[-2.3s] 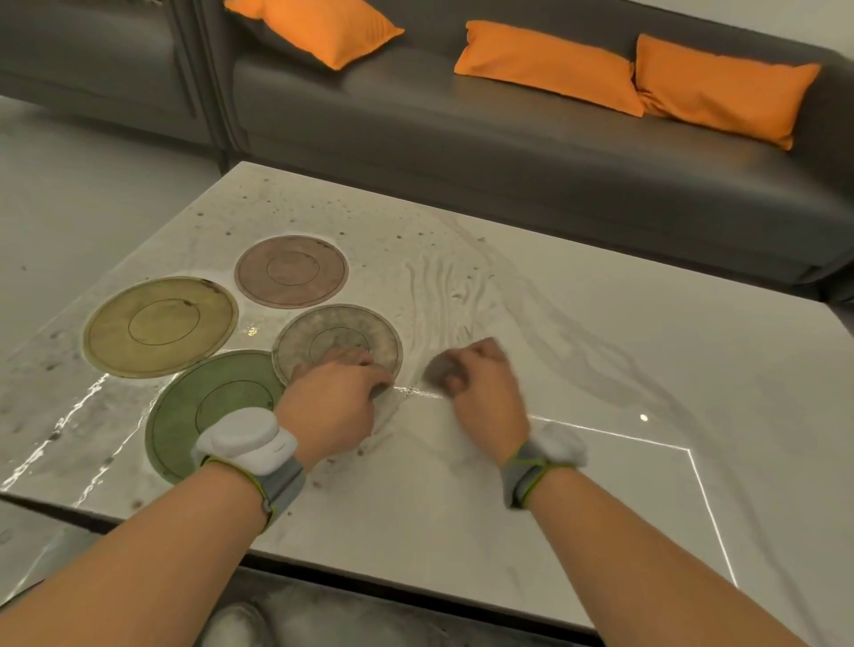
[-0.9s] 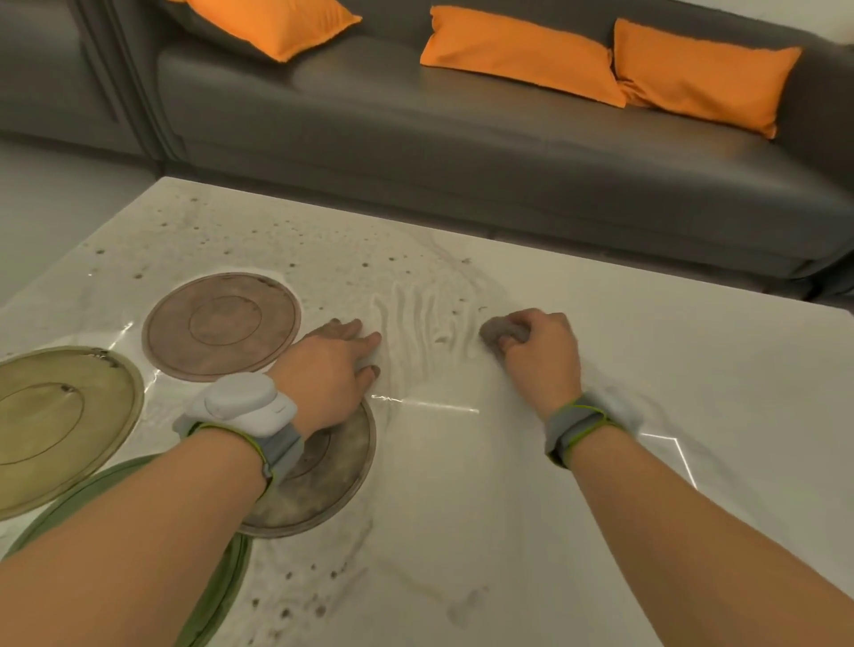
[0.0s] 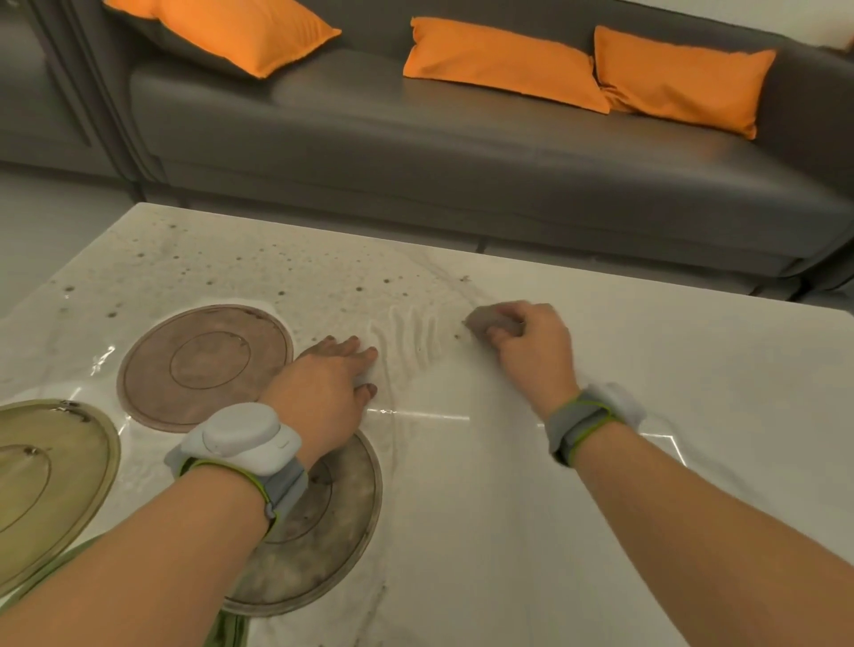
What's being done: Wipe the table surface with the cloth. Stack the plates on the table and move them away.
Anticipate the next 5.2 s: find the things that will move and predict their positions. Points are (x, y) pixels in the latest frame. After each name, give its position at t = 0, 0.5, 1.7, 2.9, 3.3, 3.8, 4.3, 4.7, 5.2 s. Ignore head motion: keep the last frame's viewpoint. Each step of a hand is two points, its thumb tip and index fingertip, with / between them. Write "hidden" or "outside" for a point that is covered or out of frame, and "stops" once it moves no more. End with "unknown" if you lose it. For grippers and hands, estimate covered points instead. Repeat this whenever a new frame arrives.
small grey-brown cloth: (490, 321) (481, 302) (413, 288) (424, 306) (442, 465) hidden hidden hidden (451, 505)
grey-beige round plate: (287, 504) (287, 504) (287, 504) (287, 504) (287, 504) (287, 504) (286, 497) (286, 493) (130, 604)
left hand: (376, 377)/(377, 334) (381, 363)/(376, 320) (391, 347)/(379, 302) (387, 348)/(380, 313) (342, 473)/(352, 447) (244, 630)/(271, 591) (239, 580)/(261, 558) (240, 566)/(265, 546) outside
right hand: (494, 328)/(493, 307) (490, 309)/(488, 289) (423, 292)/(408, 274) (433, 306)/(420, 294) (451, 468)/(438, 435) (396, 497)/(388, 452) (350, 458)/(366, 453) (344, 428)/(338, 425) (239, 534)/(230, 545)

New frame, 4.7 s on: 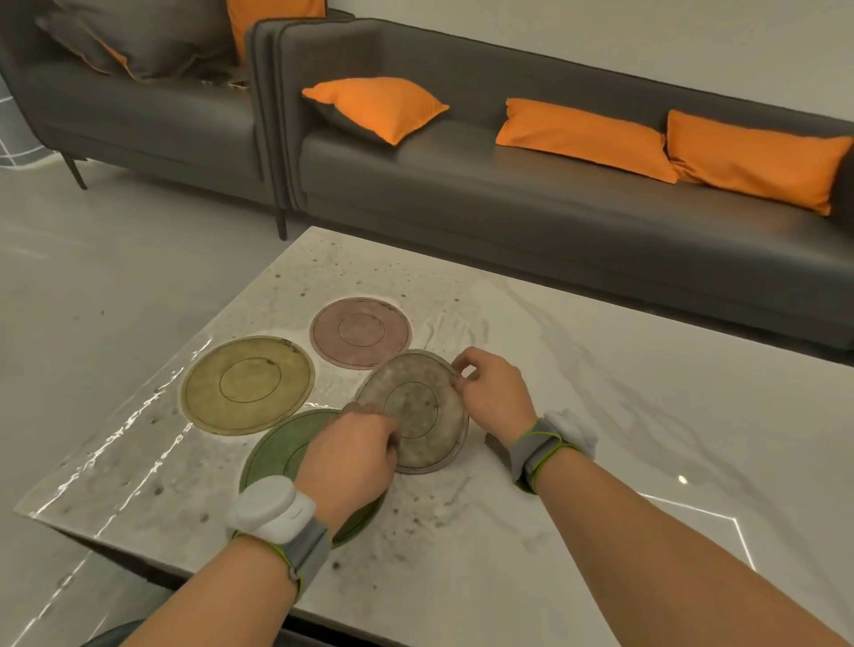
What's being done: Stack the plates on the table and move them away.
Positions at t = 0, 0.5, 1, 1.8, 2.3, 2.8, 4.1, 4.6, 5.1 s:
grey-beige round plate: (412, 411) (333, 444) (314, 476) (323, 448) (254, 382) (257, 387) (356, 328) (393, 309) (701, 432)
green round plate: (307, 472) (307, 472) (306, 469) (306, 463) (236, 386) hidden (346, 329) (386, 311) hidden
left hand: (392, 437)/(401, 435) (275, 430)/(280, 401) (249, 475)/(262, 439) (248, 440)/(256, 397) (208, 415)/(216, 381) (206, 412)/(217, 385) (334, 371)/(340, 351) (355, 339)/(346, 312) (655, 447)/(648, 425)
right hand: (454, 376)/(450, 374) (394, 419)/(392, 420) (358, 459)/(384, 436) (373, 405)/(348, 388) (302, 357)/(291, 340) (288, 363)/(293, 364) (391, 325)/(398, 325) (439, 315)/(437, 301) (778, 457)/(775, 432)

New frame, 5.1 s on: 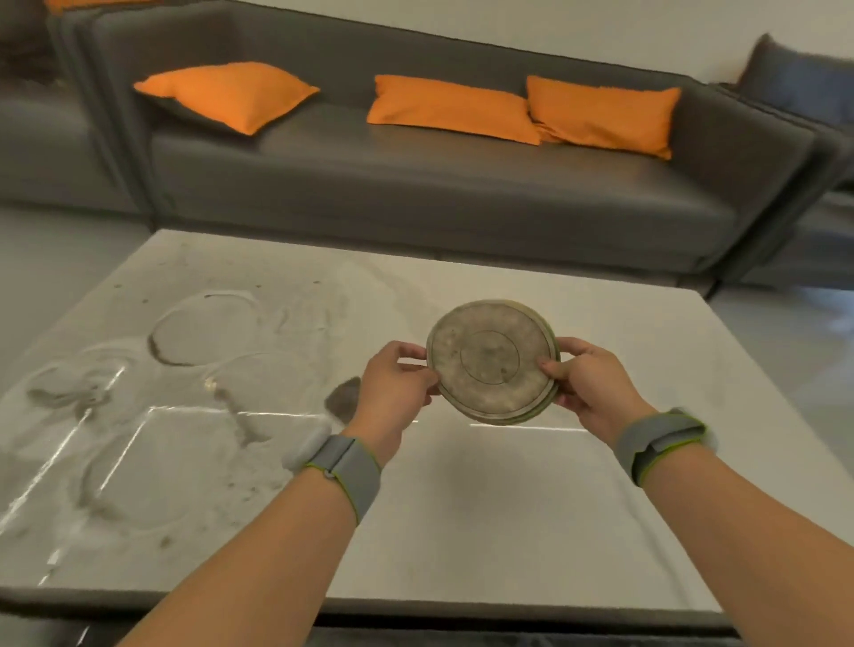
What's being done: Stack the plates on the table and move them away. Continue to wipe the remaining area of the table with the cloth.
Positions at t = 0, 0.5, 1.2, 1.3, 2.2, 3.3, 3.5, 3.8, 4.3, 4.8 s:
small grey-brown cloth: (344, 399) (344, 399) (344, 399) (344, 399) (332, 402) (205, 568) (118, 566) (211, 566) (259, 495) (215, 492)
grey-beige round plate: (491, 359) (549, 409) (529, 416) stops
left hand: (433, 378)/(430, 361) (514, 404)/(509, 388) (364, 450)/(374, 438) (297, 472)/(307, 454) (120, 522)/(150, 484) (72, 567)/(145, 512) (53, 568)/(138, 500) (57, 568)/(130, 499) (60, 564)/(110, 504) (74, 555)/(119, 496)
right hand: (538, 365)/(539, 346) (593, 410)/(592, 403) (546, 419)/(522, 407) (485, 412)/(466, 402) (334, 405)/(342, 390) (203, 576)/(198, 552) (121, 575)/(119, 542) (209, 575)/(195, 554) (256, 500)/(248, 481) (213, 498)/(208, 479)

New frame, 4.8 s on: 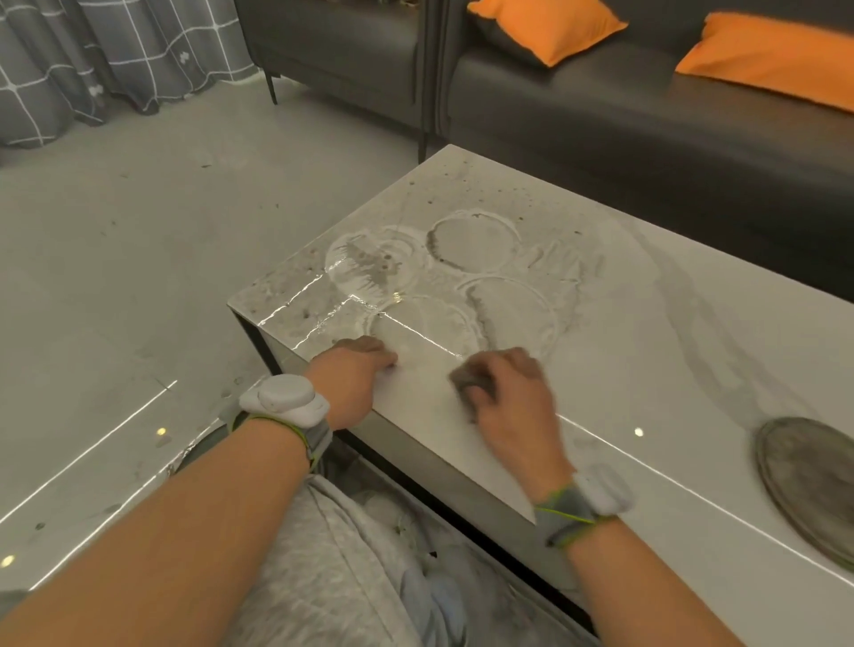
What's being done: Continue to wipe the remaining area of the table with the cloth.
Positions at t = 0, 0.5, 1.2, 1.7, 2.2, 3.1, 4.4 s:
small grey-brown cloth: (471, 384) (452, 375) (553, 354) (514, 328) (491, 324) (510, 296) (529, 268)
left hand: (365, 376)/(396, 350) (380, 376)/(401, 353) (423, 344)/(437, 320) (421, 336)/(439, 313) (431, 336)/(443, 310) (445, 327)/(451, 303) (461, 310)/(461, 279)
right hand: (471, 388)/(470, 371) (459, 383)/(453, 362) (555, 364)/(551, 346) (526, 354)/(514, 328) (507, 344)/(490, 323) (528, 316)/(513, 297) (533, 280)/(525, 264)

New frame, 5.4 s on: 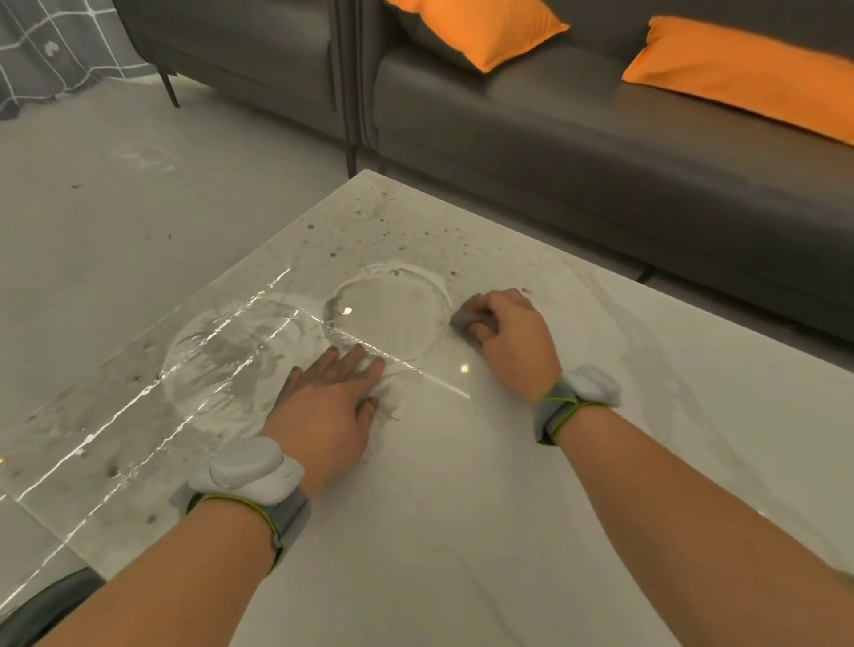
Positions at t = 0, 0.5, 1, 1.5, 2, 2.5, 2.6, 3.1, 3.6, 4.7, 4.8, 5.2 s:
small grey-brown cloth: (471, 317) (470, 296) (498, 273) (533, 255) (522, 241) (464, 269) (497, 251) (387, 405) (227, 441) (167, 438) (142, 435) (182, 453)
left hand: (370, 394)/(381, 351) (375, 377)/(386, 336) (384, 361)/(394, 320) (387, 359)/(395, 319) (387, 356)/(394, 315) (384, 356)/(393, 316) (367, 353)/(378, 320) (293, 430)/(307, 387) (202, 449)/(208, 386) (158, 445)/(109, 400) (143, 444)/(86, 396) (163, 425)/(177, 412)
right hand: (475, 330)/(468, 314) (472, 297)/(468, 285) (502, 274)/(497, 264) (534, 251)/(536, 242) (523, 233)/(523, 228) (473, 261)/(463, 253) (502, 248)/(498, 242) (400, 413)/(379, 389) (249, 437)/(226, 407) (202, 421)/(183, 412) (180, 423)/(159, 416) (193, 427)/(172, 426)

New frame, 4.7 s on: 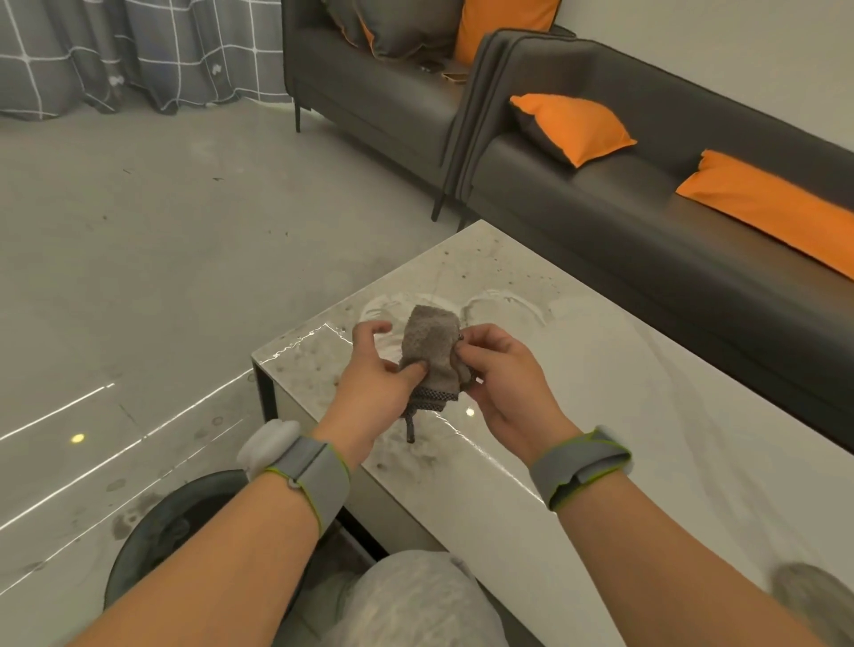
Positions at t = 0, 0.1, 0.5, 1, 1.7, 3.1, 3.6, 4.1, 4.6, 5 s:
small grey-brown cloth: (432, 358) (429, 350) (453, 365) (449, 377) (447, 380) (484, 410) (466, 496) (388, 465) (426, 451) (433, 438)
left hand: (422, 361)/(396, 329) (420, 357)/(408, 321) (447, 346)/(443, 343) (446, 345)/(445, 343) (422, 386)/(421, 343) (438, 402)/(437, 390) (360, 439)/(370, 409) (358, 444)/(369, 408) (347, 430)/(366, 398) (332, 421)/(352, 391)
right hand: (457, 351)/(456, 342) (450, 349)/(451, 340) (462, 351)/(463, 346) (489, 347)/(485, 321) (464, 390)/(450, 330) (479, 405)/(507, 409) (455, 512)/(461, 479) (398, 485)/(392, 454) (430, 465)/(431, 442) (434, 440)/(440, 428)

